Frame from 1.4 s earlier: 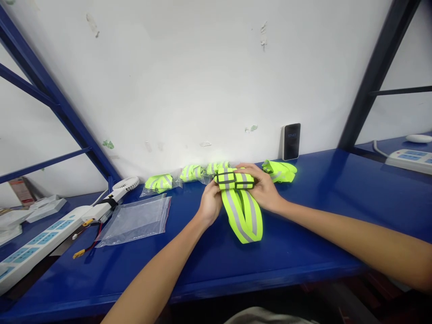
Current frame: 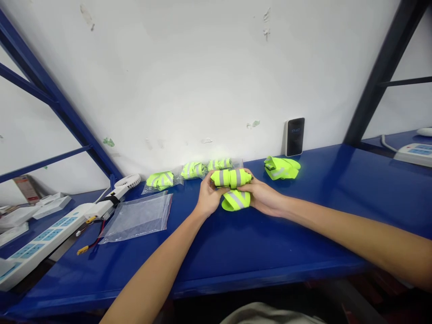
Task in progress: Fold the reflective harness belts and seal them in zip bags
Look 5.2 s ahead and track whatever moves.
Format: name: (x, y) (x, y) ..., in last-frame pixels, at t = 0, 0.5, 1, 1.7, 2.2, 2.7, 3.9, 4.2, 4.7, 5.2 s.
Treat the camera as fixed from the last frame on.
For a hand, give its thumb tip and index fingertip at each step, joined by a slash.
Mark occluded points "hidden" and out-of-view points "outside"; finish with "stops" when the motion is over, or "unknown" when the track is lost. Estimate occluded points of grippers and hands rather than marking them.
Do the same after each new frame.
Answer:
neon yellow reflective harness belt: (232, 184) (224, 183) (233, 187) (237, 194) (241, 191) (240, 189) (245, 196) (239, 178) (232, 188) (240, 184)
clear zip bag: (138, 218) (138, 218) (138, 218) (138, 218) (138, 218) (138, 218) (138, 218) (138, 218) (149, 209) (201, 188)
left hand: (232, 188)/(223, 175) (220, 189)/(217, 179) (228, 192)/(232, 179) (232, 197)/(237, 182) (231, 191)/(237, 178) (250, 203)/(234, 176) (235, 201)/(248, 192) (228, 201)/(232, 177) (170, 221)/(171, 193) (228, 202)/(225, 173)
right hand: (237, 189)/(232, 170) (232, 198)/(227, 171) (238, 197)/(227, 177) (235, 188)/(226, 184) (237, 177)/(231, 176) (239, 175)/(234, 175) (247, 191)/(227, 185) (243, 185)/(236, 169) (231, 193)/(228, 169) (234, 187)/(234, 172)

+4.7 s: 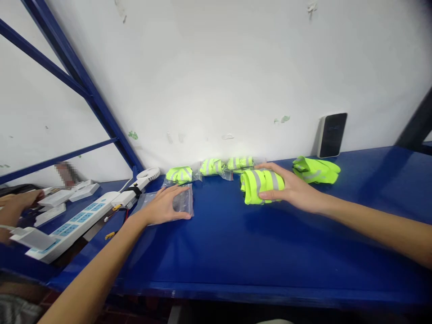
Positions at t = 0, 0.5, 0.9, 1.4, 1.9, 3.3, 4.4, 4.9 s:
neon yellow reflective harness belt: (261, 186) (269, 182) (268, 189) (266, 190) (266, 191) (279, 176) (273, 195) (271, 185)
clear zip bag: (172, 202) (232, 184) (235, 187) (234, 192) (236, 194) (245, 201) (256, 214) (247, 203)
left hand: (191, 216)/(191, 187) (256, 201)/(252, 169) (258, 207)/(258, 177) (265, 218)/(262, 174) (270, 215)/(264, 176) (248, 185)/(247, 169) (259, 210)/(260, 169) (259, 202)/(250, 169)
right hand: (260, 192)/(256, 165) (264, 185)/(261, 170) (264, 194)/(261, 178) (263, 196)/(259, 180) (264, 196)/(262, 173) (283, 186)/(280, 156) (279, 206)/(269, 174) (272, 197)/(272, 168)

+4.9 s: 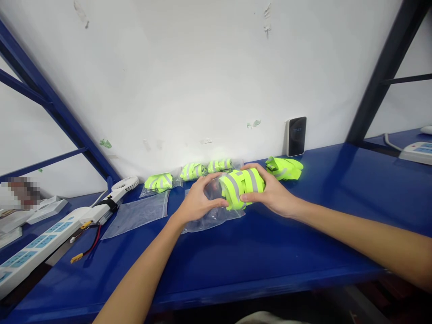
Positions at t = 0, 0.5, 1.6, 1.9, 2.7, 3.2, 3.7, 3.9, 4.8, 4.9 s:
neon yellow reflective harness belt: (241, 188) (241, 188) (234, 201) (230, 198) (226, 196) (222, 200) (215, 203) (214, 206) (192, 209) (215, 219)
clear zip bag: (212, 209) (212, 215) (209, 225) (210, 225) (212, 225) (208, 226) (203, 221) (203, 219) (208, 205) (217, 205)
left hand: (231, 205)/(224, 173) (234, 203)/(228, 178) (232, 217)/(233, 201) (235, 215)/(230, 195) (234, 210)/(227, 184) (237, 213)/(230, 175) (234, 209)/(230, 177) (235, 208)/(231, 178) (248, 202)/(245, 171) (249, 197)/(238, 163)
right hand: (241, 199)/(242, 172) (241, 201)/(239, 176) (246, 217)/(228, 184) (240, 213)/(227, 181) (240, 195)/(234, 185) (234, 202)/(232, 196) (237, 217)/(225, 198) (236, 221)/(223, 199) (232, 218)/(230, 217) (233, 210)/(228, 207)

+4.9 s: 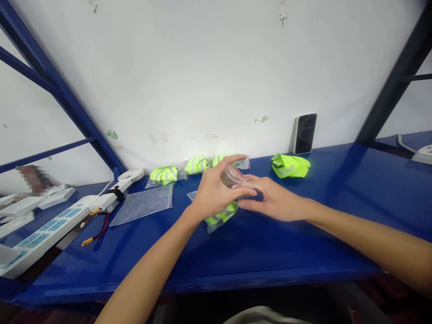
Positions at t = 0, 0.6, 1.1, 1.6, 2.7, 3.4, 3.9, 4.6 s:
neon yellow reflective harness belt: (221, 212) (243, 212) (243, 210) (243, 213) (247, 212) (246, 218) (239, 180) (244, 178)
clear zip bag: (223, 198) (243, 209) (243, 208) (243, 211) (247, 209) (245, 215) (237, 181) (239, 178)
left hand: (256, 191)/(246, 157) (232, 185)/(227, 176) (228, 179)/(226, 179) (232, 185)/(230, 183) (236, 191)/(233, 181) (233, 196)/(230, 191) (225, 189)/(225, 175) (224, 183)/(224, 172)
right hand: (239, 203)/(234, 200) (244, 179)/(243, 175) (253, 178)/(246, 180) (257, 184)/(259, 187) (249, 179)/(246, 174) (246, 202)/(240, 196) (266, 173)/(253, 174) (246, 183)/(252, 191)

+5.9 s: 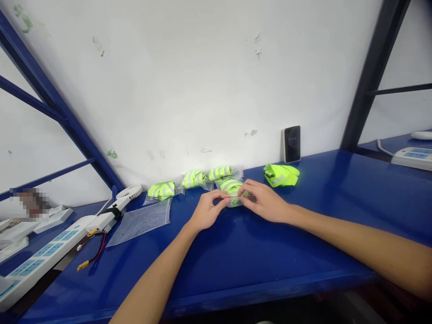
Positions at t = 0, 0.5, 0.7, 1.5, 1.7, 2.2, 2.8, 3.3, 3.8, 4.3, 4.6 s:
left hand: (230, 199)/(231, 202) (231, 201)/(231, 201) (231, 200)/(231, 201) (234, 206)/(236, 207) (235, 204)/(236, 207) (235, 204)/(234, 207) (222, 198)/(220, 204) (212, 193)/(207, 200) (213, 197)/(212, 198) (234, 206)/(235, 205) (235, 207)/(237, 207)
right hand: (244, 198)/(241, 199) (243, 199)/(243, 200) (242, 202)/(236, 200) (241, 205)/(240, 207) (239, 205)/(238, 207) (239, 202)/(237, 203) (243, 195)/(244, 198) (243, 191)/(246, 194) (246, 200)/(246, 202) (242, 205)/(244, 207) (242, 208)/(246, 210)

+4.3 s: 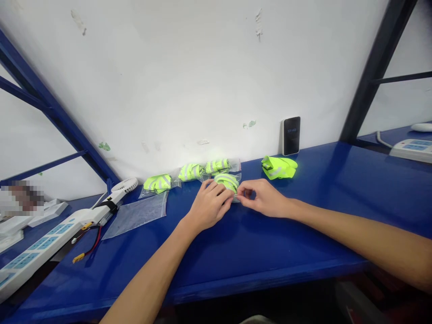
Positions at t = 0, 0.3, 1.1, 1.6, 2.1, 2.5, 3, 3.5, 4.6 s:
neon yellow reflective harness belt: (226, 184) (225, 181) (224, 185) (218, 190) (220, 185) (212, 178) (203, 182) stops
clear zip bag: (226, 186) (225, 184) (224, 188) (216, 192) (219, 186) (209, 180) (204, 182) stops
neon yellow reflective harness belt: (279, 167) (279, 167) (279, 167) (279, 167) (274, 168) (246, 195) (239, 212) (242, 212) (239, 232)
left hand: (230, 198)/(231, 197) (231, 199)/(233, 200) (212, 195)/(211, 196) (193, 185)/(194, 185) (222, 200)/(225, 196) (210, 189)/(214, 185) (216, 195)/(222, 192) (230, 206)/(235, 191) (217, 186)/(220, 172)
right hand: (238, 197)/(240, 199) (238, 200)/(241, 202) (242, 195)/(252, 199) (241, 193)/(244, 199) (264, 160)/(266, 158) (242, 180)/(232, 184) (248, 215)/(226, 194) (250, 216)/(226, 192) (239, 182)/(235, 176)

